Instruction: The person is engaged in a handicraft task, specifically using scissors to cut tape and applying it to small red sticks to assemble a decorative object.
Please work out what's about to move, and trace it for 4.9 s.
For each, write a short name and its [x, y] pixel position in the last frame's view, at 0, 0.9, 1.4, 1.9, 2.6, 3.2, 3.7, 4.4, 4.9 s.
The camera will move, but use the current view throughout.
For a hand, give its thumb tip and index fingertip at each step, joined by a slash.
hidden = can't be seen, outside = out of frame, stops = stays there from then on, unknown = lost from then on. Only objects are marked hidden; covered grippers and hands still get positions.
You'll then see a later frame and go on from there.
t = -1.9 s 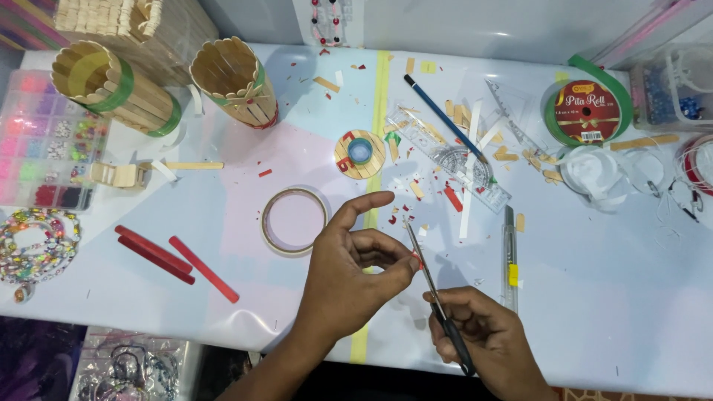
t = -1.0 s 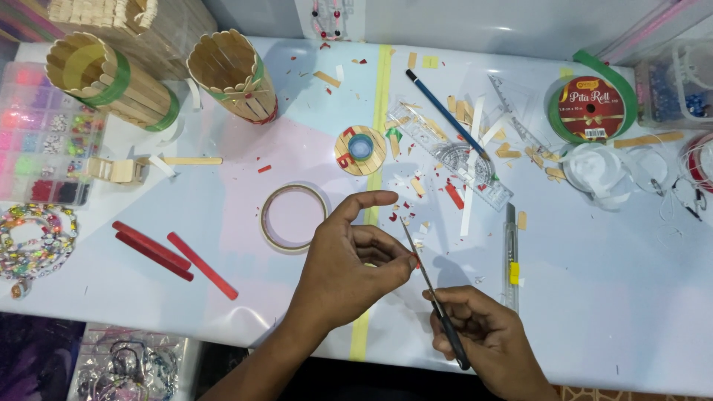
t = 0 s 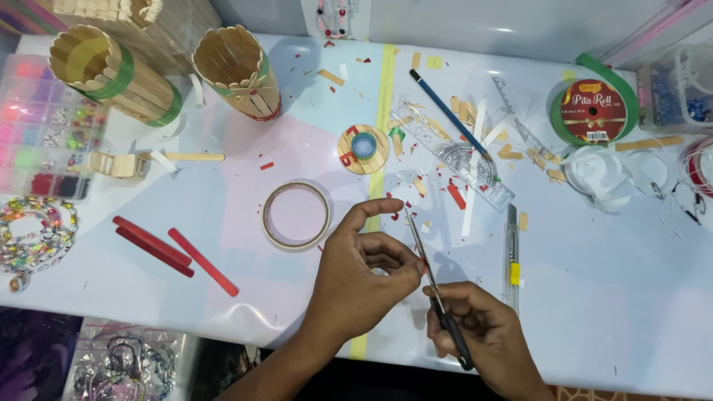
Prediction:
black-handled scissors: [436, 293] [438, 298] [436, 300] [443, 272] [464, 253] [445, 269] [518, 242] [597, 265] [595, 263]
tiny red stick piece: [423, 265] [418, 268] [415, 270] [399, 268] hidden hidden [397, 274] stops
tiny piece of white tape: hidden hidden hidden hidden [426, 245] [425, 262] [378, 224] [370, 217] [377, 229]
left hand: [411, 269]/[405, 211] [410, 275]/[399, 191] [410, 275]/[398, 187] [394, 273]/[402, 225] [410, 263]/[392, 220] [428, 261]/[437, 260] [376, 225]/[376, 227] [364, 221]/[369, 212] [373, 230]/[377, 226]
right hand: [433, 333]/[426, 294] [441, 326]/[429, 302] [440, 338]/[430, 305] [435, 315]/[446, 274] [472, 279]/[481, 237] [456, 292]/[459, 253] [531, 292]/[549, 229] [601, 293]/[607, 267] [601, 279]/[614, 256]

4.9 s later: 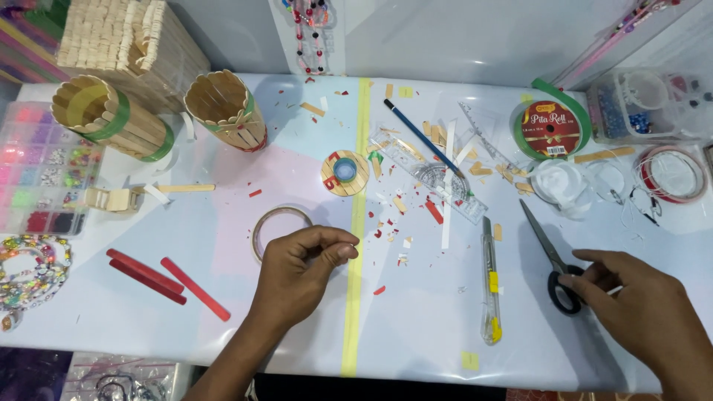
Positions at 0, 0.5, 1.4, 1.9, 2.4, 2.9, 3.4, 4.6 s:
tiny red stick piece: [379, 290] [379, 290] [379, 290] [379, 290] [379, 290] [381, 293] [404, 227] [417, 203]
tiny piece of white tape: [355, 246] [437, 321] [463, 278] [518, 243] [485, 244] [479, 240] [423, 228] [435, 207]
left hand: [351, 248]/[355, 244] [438, 319]/[423, 316] [416, 307]/[411, 306] [337, 221]/[339, 219] [378, 290]/[367, 291] [371, 287]/[361, 308] [395, 230]/[399, 231] [411, 207]/[410, 215]
right hand: [567, 282]/[578, 260] [434, 334]/[433, 327] [468, 286]/[469, 282] [533, 239]/[522, 247] [498, 244]/[487, 242] [492, 250]/[480, 240] [428, 245]/[423, 228] [437, 207]/[437, 213]

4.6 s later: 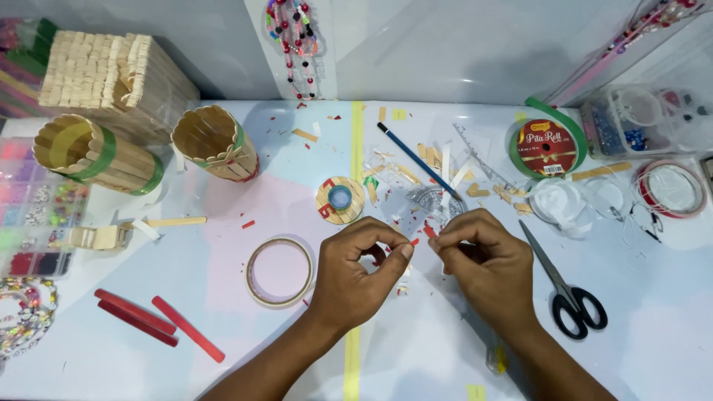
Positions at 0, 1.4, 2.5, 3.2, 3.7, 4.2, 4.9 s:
clear and yellow utility knife: [495, 348] [495, 348] [500, 291] [479, 280] [479, 286] stops
tiny red stick piece: [414, 242] [421, 248] [394, 233] [408, 258] [413, 262] stops
left hand: [408, 246]/[407, 254] [417, 251]/[418, 251] [387, 233]/[393, 237] [402, 256]/[415, 263] [406, 261]/[419, 266] [409, 263]/[421, 270] [410, 265]/[424, 270]
right hand: [435, 241]/[435, 248] [429, 254]/[424, 249] [493, 289]/[494, 264] [439, 283]/[427, 257] [437, 293]/[426, 257] stops

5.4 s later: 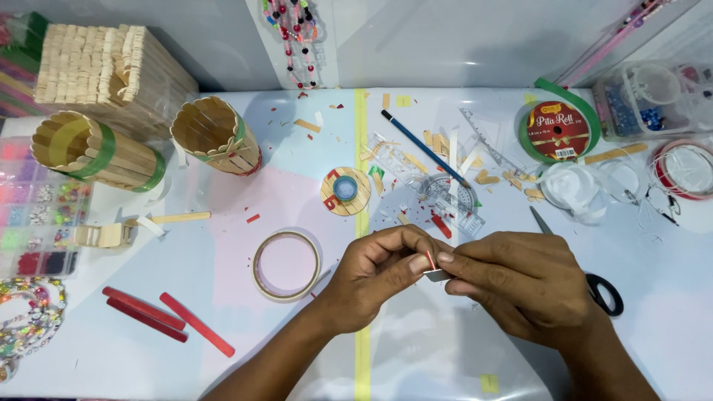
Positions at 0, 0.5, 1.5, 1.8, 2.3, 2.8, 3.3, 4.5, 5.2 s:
clear and yellow utility knife: [496, 280] [495, 280] [494, 279] [493, 279] [492, 278] [492, 278] [492, 278] [506, 292] [503, 260]
tiny red stick piece: [431, 260] [432, 260] [434, 263] [433, 263] [432, 266] [435, 272] [439, 286] [410, 232] [418, 238]
left hand: [424, 261]/[438, 263] [427, 259]/[439, 264] [428, 266]/[438, 267] [428, 269]/[435, 267] [428, 272]/[438, 266] [427, 274]/[436, 270] [433, 285]/[437, 276] [406, 233]/[407, 236] [413, 239]/[418, 241]
right hand: [449, 287]/[442, 258] [449, 287]/[443, 258] [449, 286]/[445, 259] [446, 285]/[443, 258] [447, 284]/[441, 257] [447, 286]/[440, 257] [450, 284]/[440, 257] [483, 269]/[440, 267] [462, 247]/[455, 228]

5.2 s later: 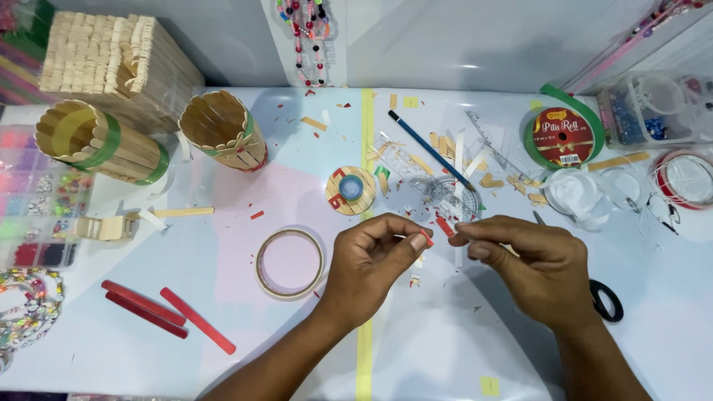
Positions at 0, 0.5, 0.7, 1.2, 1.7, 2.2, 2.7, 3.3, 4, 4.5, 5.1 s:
tiny red stick piece: [427, 238] [444, 262] [449, 266] [449, 266] [449, 270] [448, 268] [446, 262] stops
left hand: [422, 239]/[426, 241] [440, 259]/[445, 265] [442, 261]/[449, 264] [441, 260]/[446, 264] [440, 262]/[444, 266] [443, 261]/[449, 266] [440, 259]/[445, 265] [441, 261]/[450, 266] [437, 254]/[443, 264] [440, 255]/[446, 262] [442, 259]/[451, 264]
right hand: [469, 249]/[464, 229] [468, 256]/[457, 249] [466, 257]/[456, 248] [464, 259]/[455, 251] [462, 264]/[453, 256] [462, 269]/[454, 257] [461, 264]/[455, 249] [463, 267]/[455, 255] [458, 274]/[454, 257] [464, 261]/[458, 246] [463, 269]/[456, 252]

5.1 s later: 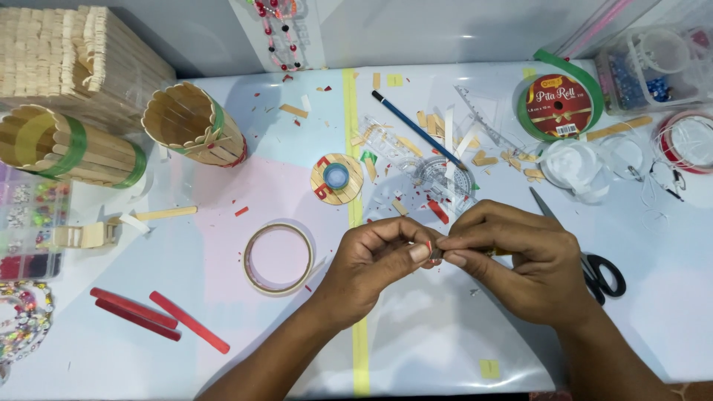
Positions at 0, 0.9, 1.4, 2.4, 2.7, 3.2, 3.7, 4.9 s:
clear and yellow utility knife: [495, 253] [489, 242] [480, 247] [479, 242] [474, 238] [484, 254] [477, 252] [574, 202]
tiny red stick piece: [430, 251] [412, 228] [413, 227] [414, 239] [428, 262] hidden hidden hidden
left hand: [425, 249]/[436, 253] [408, 225]/[409, 231] [408, 229]/[407, 233] [411, 239]/[409, 246] [423, 267]/[421, 270] [423, 290]/[444, 278] [421, 238]/[416, 243] [396, 220]/[393, 221]
right hand: [449, 258]/[440, 241] [458, 222]/[445, 215] [422, 242]/[420, 229] [430, 241]/[429, 227] [455, 224]/[447, 222] [461, 236]/[463, 210] [427, 261]/[429, 231] [571, 186]/[566, 155]

